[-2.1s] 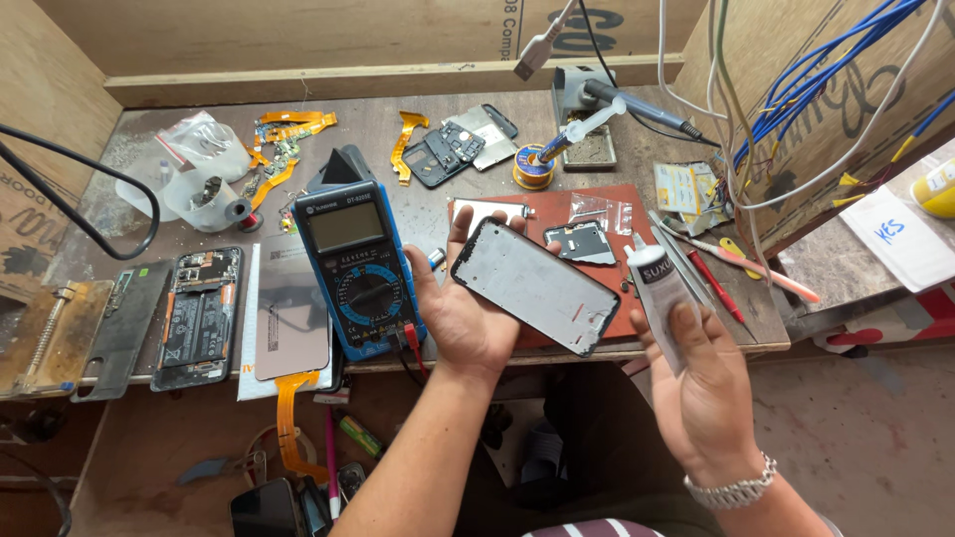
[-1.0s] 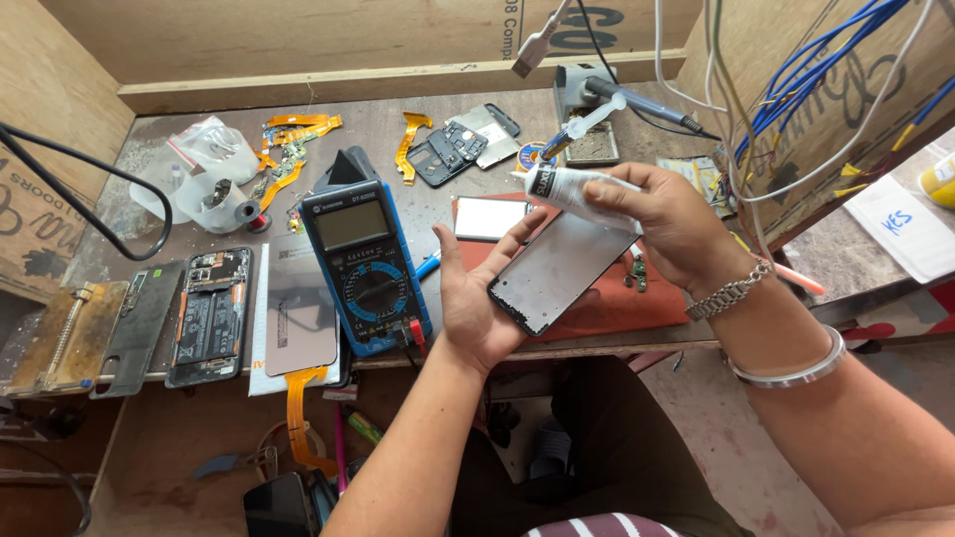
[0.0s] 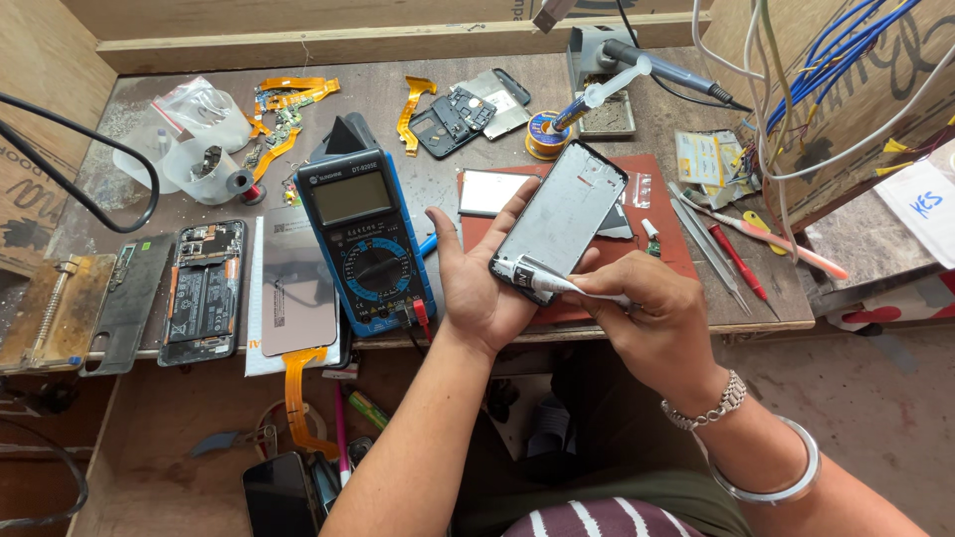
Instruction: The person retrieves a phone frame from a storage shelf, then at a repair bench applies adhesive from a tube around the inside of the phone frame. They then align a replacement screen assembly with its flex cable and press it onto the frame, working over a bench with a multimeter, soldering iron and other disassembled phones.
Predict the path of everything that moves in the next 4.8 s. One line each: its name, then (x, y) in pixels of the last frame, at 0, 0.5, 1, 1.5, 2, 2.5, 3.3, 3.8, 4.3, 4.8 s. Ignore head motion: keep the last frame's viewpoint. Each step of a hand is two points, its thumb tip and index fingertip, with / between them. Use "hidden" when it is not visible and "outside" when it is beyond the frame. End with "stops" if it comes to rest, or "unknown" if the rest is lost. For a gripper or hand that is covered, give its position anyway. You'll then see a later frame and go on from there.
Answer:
silver adhesive tube: (555, 282) (557, 278) (561, 271) (555, 281) (566, 264) (568, 258) (577, 246) (584, 236) (590, 223) (596, 216)
right hand: (581, 294)/(579, 283) (586, 289)/(581, 283) (587, 286)/(583, 278) (587, 290)/(582, 284) (595, 274)/(592, 267) (597, 270)/(595, 259) (606, 258)/(601, 252) (611, 247)/(609, 237) (616, 237)/(615, 231) (617, 227)/(619, 219)

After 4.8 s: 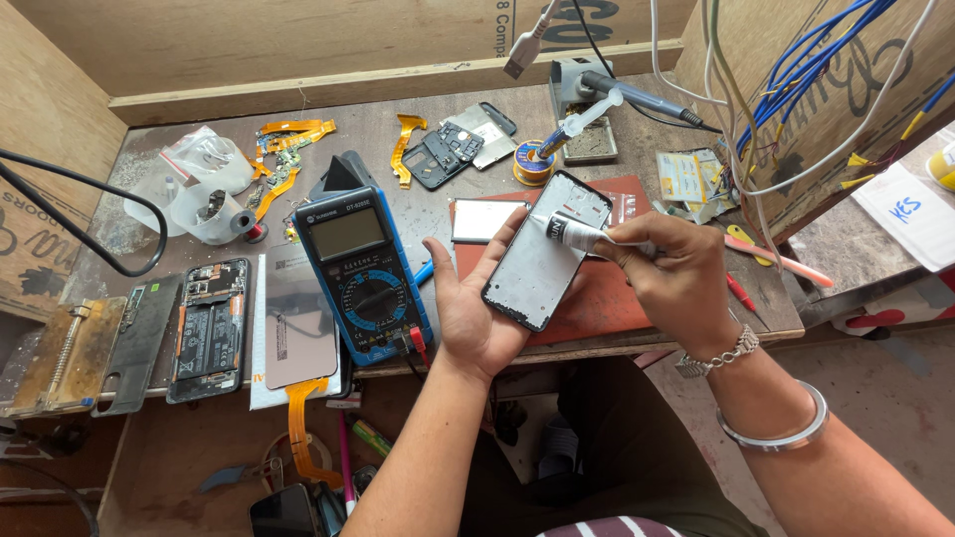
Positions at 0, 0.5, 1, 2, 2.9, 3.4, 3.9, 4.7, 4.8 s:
silver adhesive tube: (585, 237) (587, 231) (591, 223) (600, 212) (603, 205) (607, 202) (607, 202) (668, 225) (628, 285)
right hand: (605, 247)/(607, 239) (609, 237)/(613, 234) (612, 231)/(615, 225) (616, 222)/(622, 216) (621, 214)/(628, 211) (623, 210)/(630, 209) (623, 209)/(630, 209) (691, 240)/(656, 229) (656, 286)/(610, 267)

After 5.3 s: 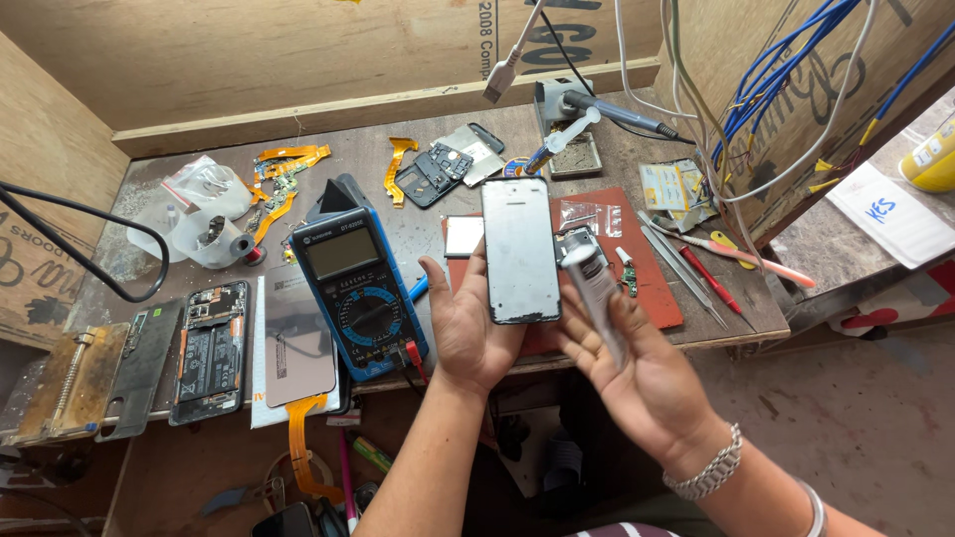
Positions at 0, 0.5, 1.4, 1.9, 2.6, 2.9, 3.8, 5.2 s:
black phone frame with silver plate: (521, 251) (517, 253) (529, 272) stops
silver adhesive tube: (597, 295) (637, 241) (521, 269) (517, 273) (519, 267) (519, 267) (529, 251) (535, 241)
left hand: (414, 260)/(505, 223) (405, 264)/(510, 224) (412, 262)/(535, 232) (414, 259)/(538, 230) (414, 260)/(537, 232) (415, 260)/(537, 233) (417, 261)/(532, 229) (417, 259)/(527, 225)
right hand: (627, 296)/(582, 275) (665, 245)/(633, 229) (543, 280)/(544, 266) (542, 282)/(542, 267) (543, 275)/(544, 263) (546, 274)/(544, 263) (551, 259)/(548, 247) (554, 248)/(554, 241)

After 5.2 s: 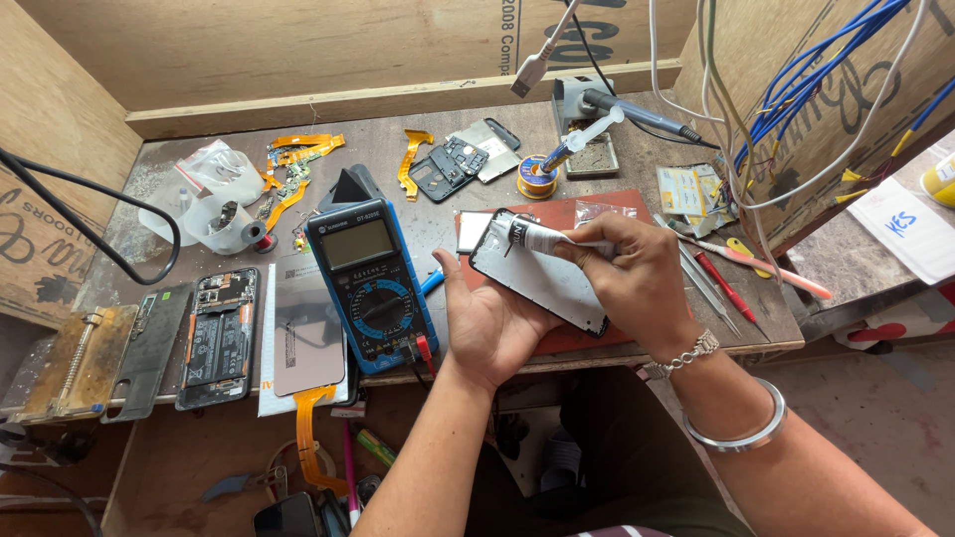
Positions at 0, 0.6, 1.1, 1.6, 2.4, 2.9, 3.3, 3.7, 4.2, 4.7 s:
black phone frame with silver plate: (540, 272) (540, 272) (539, 273) (539, 271) (541, 267) (553, 262) (571, 263) (562, 260) stops
silver adhesive tube: (549, 240) (553, 235) (553, 236) (554, 234) (691, 300) (674, 270) (691, 204) (690, 226) (635, 225) (632, 224)
left hand: (429, 253)/(540, 224) (430, 253)/(539, 223) (430, 253)/(539, 225) (431, 254)/(538, 225) (420, 254)/(527, 217) (415, 259)/(525, 215) (420, 259)/(523, 244) (427, 252)/(529, 226) unknown
right hand: (567, 248)/(569, 240) (569, 244)/(570, 238) (567, 245)/(570, 239) (568, 243)/(576, 234) (720, 311)/(678, 287) (701, 281)/(668, 262) (718, 212)/(683, 193) (705, 234)/(707, 226) (640, 238)/(658, 230) (634, 235)/(651, 234)

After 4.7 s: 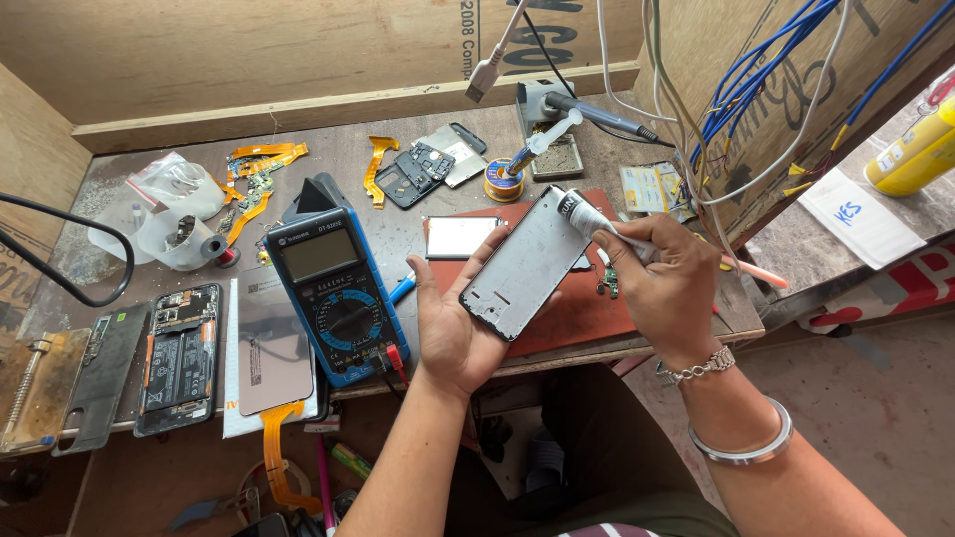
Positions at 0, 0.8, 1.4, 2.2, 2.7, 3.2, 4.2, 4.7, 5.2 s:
silver adhesive tube: (597, 224) (590, 228) (588, 230) (581, 240) (578, 244) (574, 250) (566, 259) (565, 263) (557, 271)
right hand: (599, 234)/(616, 232) (602, 237)/(612, 233) (603, 239)/(610, 234) (594, 249)/(601, 245) (593, 255)/(600, 251) (596, 262)/(596, 253) (590, 270)/(593, 264) (587, 272)/(591, 265) (586, 277)/(586, 272)

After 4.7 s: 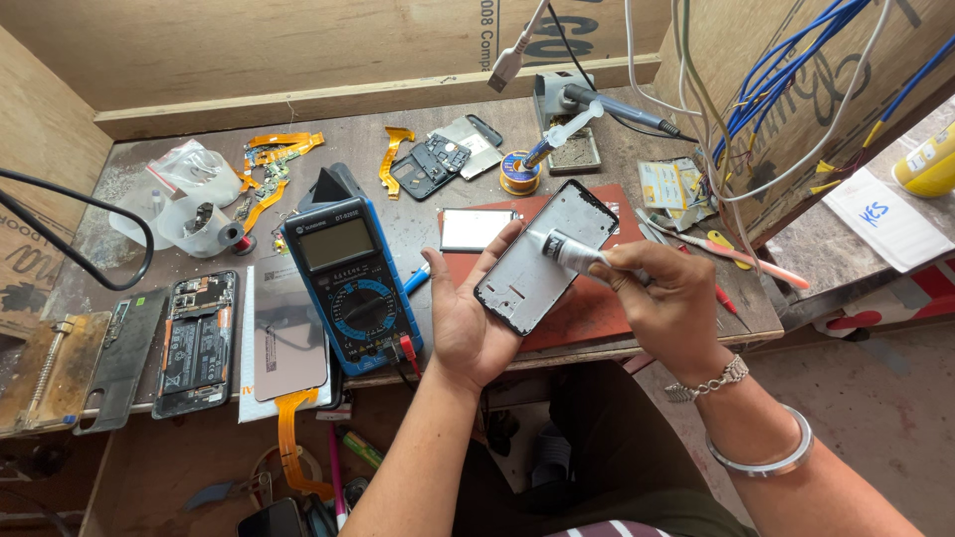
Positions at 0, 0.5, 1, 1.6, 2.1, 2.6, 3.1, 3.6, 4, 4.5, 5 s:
silver adhesive tube: (580, 258) (571, 266) (570, 268) (567, 273) (569, 270) (564, 276) (556, 284) (550, 293) (550, 295) (542, 301) (537, 307)
right hand: (602, 268)/(606, 261) (601, 273)/(601, 268) (599, 274)/(599, 268) (595, 282)/(595, 277) (591, 281)/(593, 277) (589, 288)/(588, 280) (584, 295)/(582, 289) (578, 300)/(577, 293) (575, 304)/(572, 299) (571, 310)/(567, 301) (570, 312)/(564, 306)

